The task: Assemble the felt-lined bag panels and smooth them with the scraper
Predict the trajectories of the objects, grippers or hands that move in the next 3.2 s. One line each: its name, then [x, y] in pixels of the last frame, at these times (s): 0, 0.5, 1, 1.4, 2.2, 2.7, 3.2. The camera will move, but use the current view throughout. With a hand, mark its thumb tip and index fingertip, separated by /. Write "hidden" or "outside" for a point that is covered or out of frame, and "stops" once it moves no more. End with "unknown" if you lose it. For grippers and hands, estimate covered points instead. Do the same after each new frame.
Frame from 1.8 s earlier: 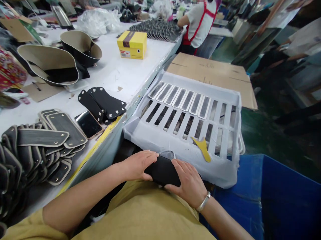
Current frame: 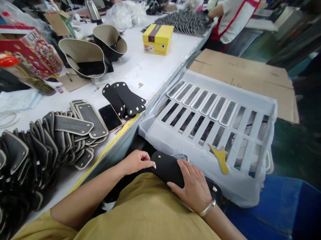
black leather bag with studded base panel: [174, 173] [175, 170] [174, 170] [171, 170] [172, 166] [171, 166] [173, 169]
left hand: [155, 162]/[147, 165] [157, 159]/[149, 163] [156, 160]/[149, 163] [153, 159]/[147, 162] [153, 160]/[158, 157] [151, 166]/[158, 159] [153, 164]/[148, 147]
right hand: [172, 181]/[178, 162] [171, 179]/[177, 160] [171, 179]/[177, 160] [168, 179]/[175, 159] [170, 179]/[176, 158] [170, 179]/[170, 161] [170, 178]/[170, 161]

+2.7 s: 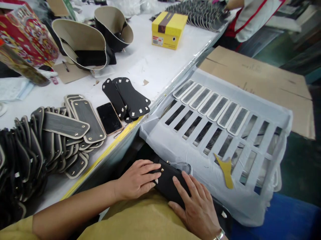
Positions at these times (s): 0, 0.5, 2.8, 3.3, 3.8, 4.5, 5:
black leather bag with studded base panel: [176, 187] [178, 190] hidden hidden [186, 201] [179, 191] [183, 198]
left hand: [153, 185]/[161, 176] [155, 182]/[151, 160] unknown

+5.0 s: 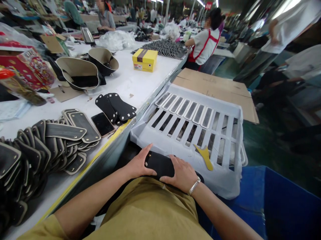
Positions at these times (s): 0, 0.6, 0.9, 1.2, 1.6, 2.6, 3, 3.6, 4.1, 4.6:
left hand: [156, 174]/[152, 144] [155, 168]/[144, 144] [155, 168]/[144, 144] [156, 167]/[144, 143] [154, 166]/[143, 146] [154, 169]/[146, 152] [153, 168]/[145, 151] [157, 164]/[160, 155] [159, 158]/[160, 156] [161, 175]/[160, 158]
right hand: [161, 178]/[169, 156] [163, 166]/[168, 160] [162, 157]/[164, 160] [163, 154]/[165, 158] [160, 173]/[164, 154] [164, 159]/[164, 159] [160, 177]/[165, 157] [166, 181]/[169, 163] [165, 171]/[168, 164] [171, 167]/[173, 165]

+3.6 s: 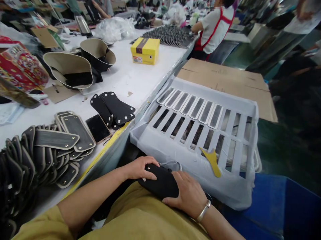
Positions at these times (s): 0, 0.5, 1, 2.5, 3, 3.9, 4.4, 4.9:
black leather bag with studded base panel: [166, 184] [164, 184] [168, 185] hidden hidden [172, 196] [171, 195] [168, 196]
left hand: [156, 179]/[159, 168] [158, 172]/[160, 168] [161, 193]/[160, 170] unknown
right hand: [166, 200]/[171, 177] [165, 188]/[169, 177] [172, 183]/[175, 178] unknown

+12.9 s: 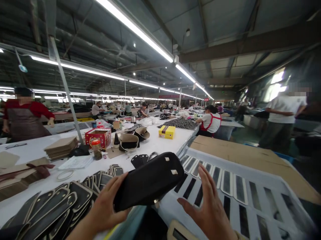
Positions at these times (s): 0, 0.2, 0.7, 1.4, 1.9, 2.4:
black leather bag with studded base panel: [149, 183] [158, 200] outside [170, 231] [174, 221] [164, 230]
left hand: [125, 202]/[127, 173] [124, 204]/[140, 174] [142, 227]/[177, 213] [160, 218]/[166, 219] [168, 221]/[172, 210] [161, 207]/[164, 214]
right hand: [184, 193]/[199, 167] [192, 226]/[191, 175] outside [176, 231]/[167, 234] [177, 206]/[173, 207] [169, 207]/[171, 218]

